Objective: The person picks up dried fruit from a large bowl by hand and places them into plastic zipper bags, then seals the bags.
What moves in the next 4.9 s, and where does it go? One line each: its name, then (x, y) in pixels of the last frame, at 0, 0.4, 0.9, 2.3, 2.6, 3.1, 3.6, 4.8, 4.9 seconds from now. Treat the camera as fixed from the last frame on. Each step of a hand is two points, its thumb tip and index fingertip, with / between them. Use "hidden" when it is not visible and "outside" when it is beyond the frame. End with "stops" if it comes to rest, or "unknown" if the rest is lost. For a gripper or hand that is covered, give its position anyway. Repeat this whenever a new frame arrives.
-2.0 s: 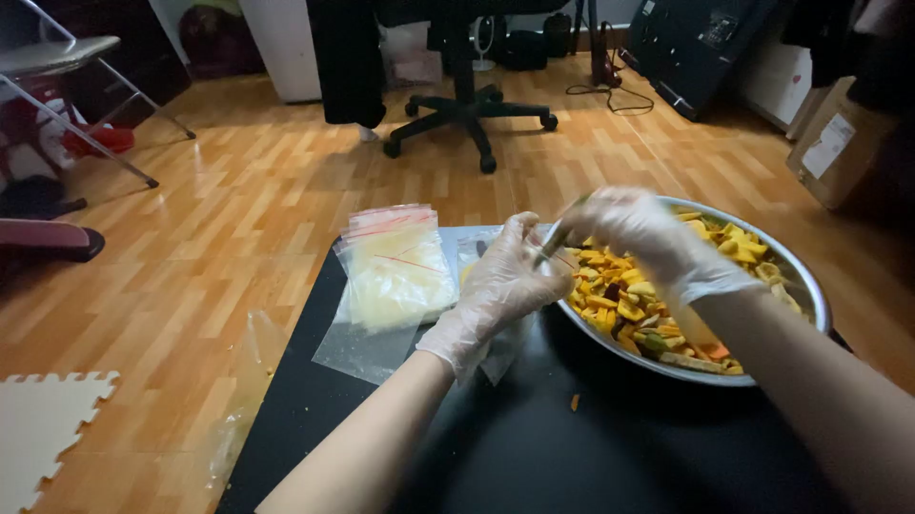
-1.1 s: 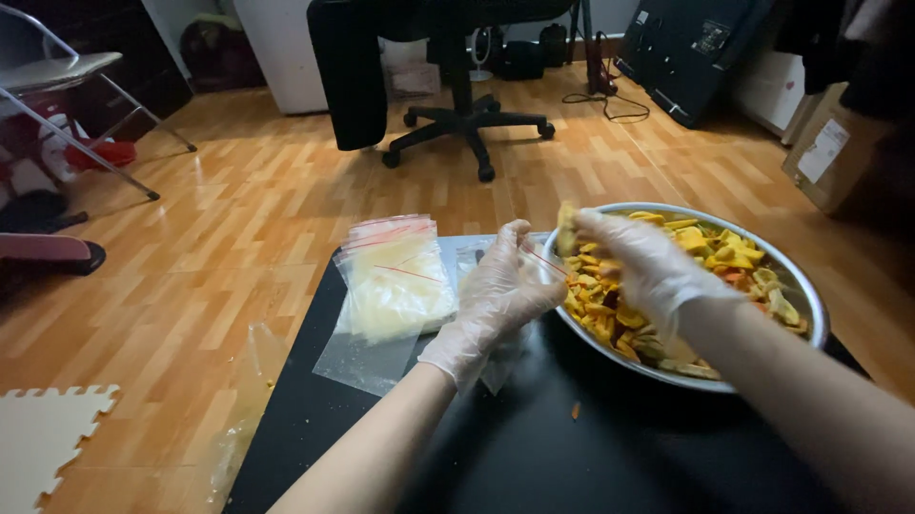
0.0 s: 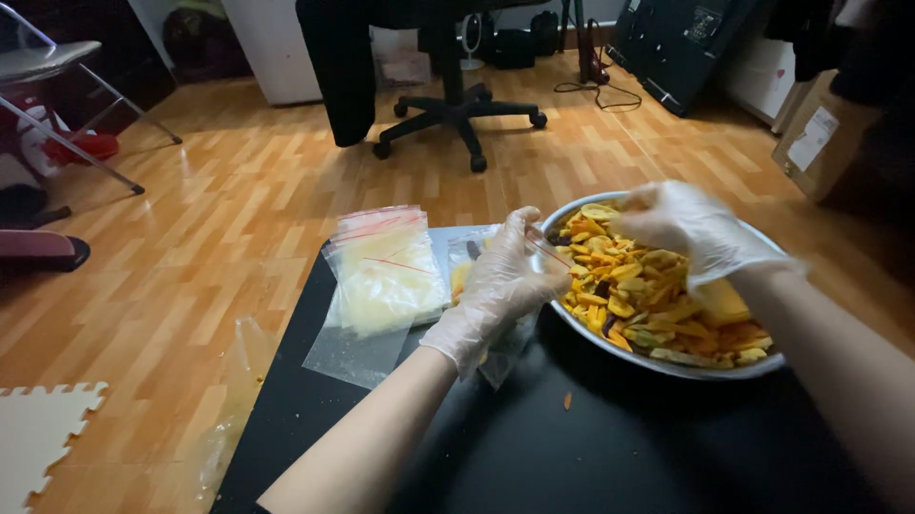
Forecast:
left hand: (535, 208)/(529, 228) (569, 275)/(542, 220) (569, 277)/(537, 220) (525, 225)/(524, 241) (525, 213)/(518, 237) (526, 207)/(523, 234) (578, 267)/(548, 208) (568, 235)/(535, 219) (565, 231)/(535, 218)
right hand: (612, 227)/(617, 219) (630, 243)/(632, 233) (619, 192)/(608, 184) (547, 262)/(547, 240) (569, 235)/(577, 223) (538, 223)/(547, 227) (522, 212)/(513, 206) (551, 241)/(562, 243) (552, 279)/(560, 275)

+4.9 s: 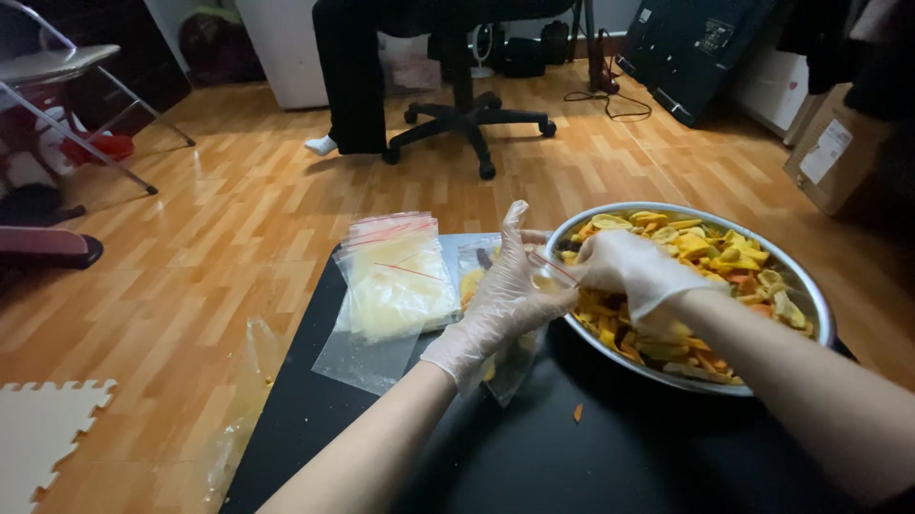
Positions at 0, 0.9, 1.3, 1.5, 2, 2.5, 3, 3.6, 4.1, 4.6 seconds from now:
left hand: (577, 239)/(546, 225) (577, 226)/(554, 227) (573, 221)/(553, 228) (572, 221)/(554, 230) (573, 221)/(559, 236) (566, 231)/(555, 240) (527, 211)/(541, 244) (545, 207)/(548, 241) (519, 215)/(529, 245) (535, 221)/(526, 236)
right hand: (562, 286)/(569, 283) (561, 268)/(561, 247) (566, 280)/(569, 259) (568, 286)/(565, 266) (579, 273)/(593, 266) (581, 251)/(589, 245) (568, 281)/(567, 273) (570, 267)/(582, 255) (568, 252)/(573, 252) (569, 248)/(575, 235)

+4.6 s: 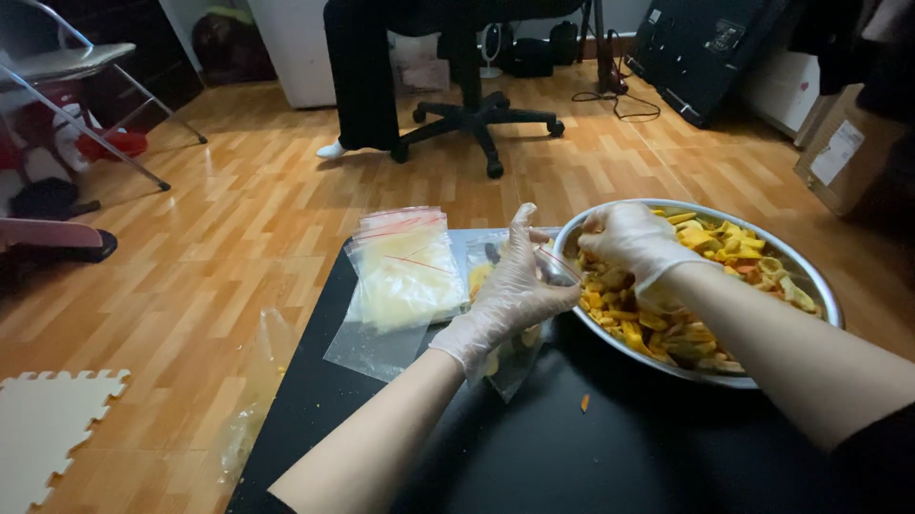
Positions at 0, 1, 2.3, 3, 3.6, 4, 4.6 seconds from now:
clear zipper bag of dried fruit: (519, 333) (509, 315) (511, 332) (516, 336) stops
left hand: (544, 213)/(535, 229) (548, 278)/(545, 271) (557, 284)/(552, 275) (571, 284)/(566, 277) (566, 273)/(563, 268) stops
right hand: (576, 242)/(583, 229) (591, 229)/(587, 220) (575, 227)/(588, 220) (607, 250)/(598, 240) (570, 222)/(577, 194) (590, 218)/(587, 212) (594, 224)/(597, 199)

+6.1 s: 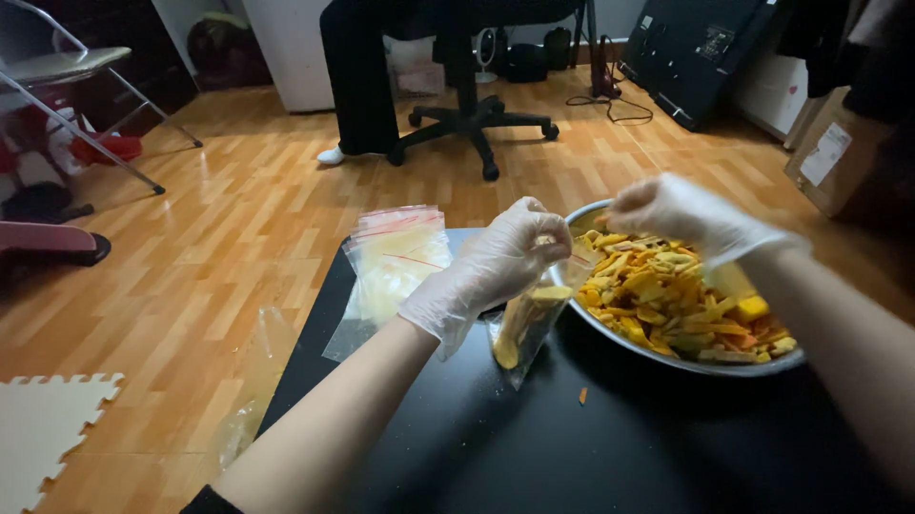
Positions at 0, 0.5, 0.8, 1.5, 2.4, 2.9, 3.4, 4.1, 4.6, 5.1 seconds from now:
clear zipper bag of dried fruit: (532, 314) (528, 314) (504, 306) (527, 270) (528, 295) (527, 295) (526, 297) (527, 296) (533, 293) (535, 293)
left hand: (570, 253)/(565, 252) (533, 224)/(544, 229) (513, 219)/(514, 222) (529, 297)/(528, 272) (496, 238)/(499, 238) (501, 244)/(492, 238) (506, 241)/(499, 240) (513, 234)/(503, 233) (523, 227)/(513, 231) (530, 227)/(520, 227)
right hand: (607, 232)/(607, 224) (570, 238)/(546, 222) (529, 272)/(515, 259) (517, 234)/(533, 249) (541, 228)/(547, 233) (548, 228)/(551, 228) (546, 230)/(551, 232) (539, 227)/(544, 225) (530, 235)/(537, 232) (503, 233)/(508, 228)

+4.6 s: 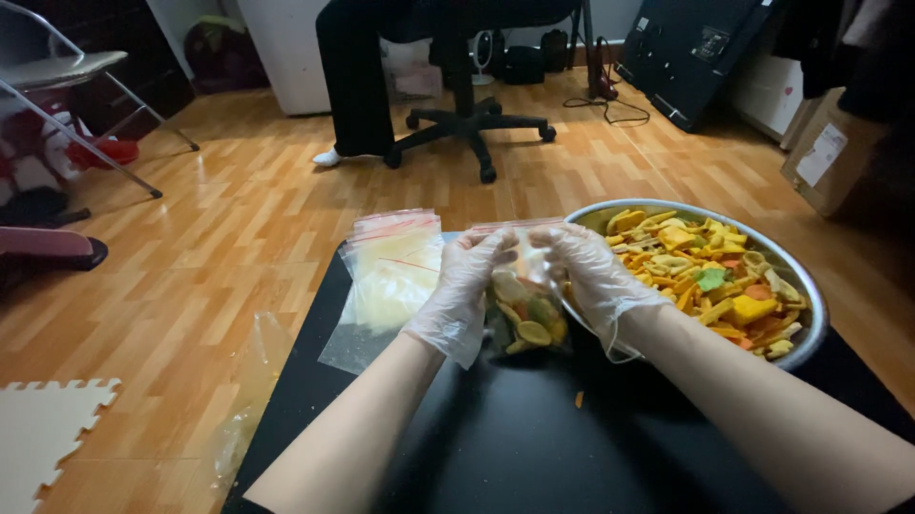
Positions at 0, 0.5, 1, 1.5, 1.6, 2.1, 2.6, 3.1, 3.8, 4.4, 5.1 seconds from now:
clear zipper bag of dried fruit: (526, 297) (528, 297) (522, 300) (521, 295) (522, 295) (519, 296) (532, 277) (540, 231) (480, 239) (481, 264) hidden
left hand: (517, 231)/(507, 234) (523, 231)/(514, 230) (516, 239)/(513, 239) (500, 231)/(500, 240) (491, 233)/(492, 241) (517, 235)/(505, 233) (539, 270)/(531, 272) (477, 226)/(447, 220) (470, 303)/(424, 247) (430, 322)/(420, 269) (378, 322)/(384, 280)
right hand: (523, 239)/(530, 235) (494, 238)/(500, 232) (525, 235)/(532, 238) (532, 227)/(541, 228) (534, 230)/(543, 232) (519, 234)/(530, 237) (549, 228)/(555, 226) (528, 218)/(539, 219) (467, 205)/(466, 218) (447, 260)/(458, 250) (430, 277)/(430, 258)

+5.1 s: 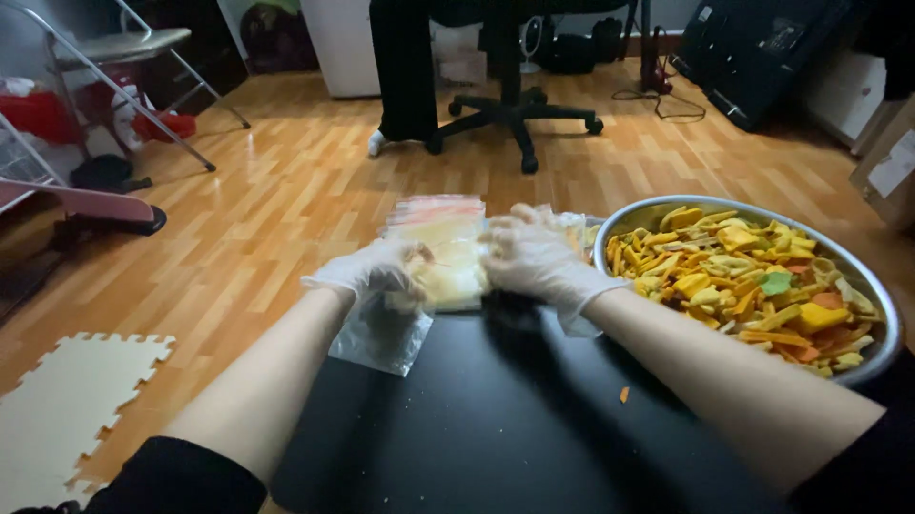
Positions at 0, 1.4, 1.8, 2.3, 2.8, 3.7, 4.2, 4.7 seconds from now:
clear zipper bag of dried fruit: hidden (509, 265) (532, 257) (543, 254) (524, 254) (536, 241) (531, 226) (562, 236)
stack of empty zipper bags: (440, 254) (416, 254) stops
empty clear zipper bag: (383, 333) (510, 303) (590, 253) (597, 282) (586, 293) (544, 314) (589, 254) (639, 179)
clear zipper bag of dried fruit: hidden hidden hidden hidden (530, 275) (547, 267) (545, 256) (581, 263)
left hand: (423, 302)/(430, 262) (428, 280)/(397, 241) (547, 290)/(544, 242) (554, 281)/(548, 235) (544, 259)/(530, 242) (544, 233)/(546, 236) (538, 204)/(532, 219) (592, 221)/(542, 219)
right hand: (478, 261)/(479, 243) (493, 256)/(491, 247) (611, 207)/(606, 218) (607, 229)/(596, 236) (590, 245)/(584, 255) (548, 267)/(555, 268) (591, 221)/(588, 217) (662, 189)/(655, 196)

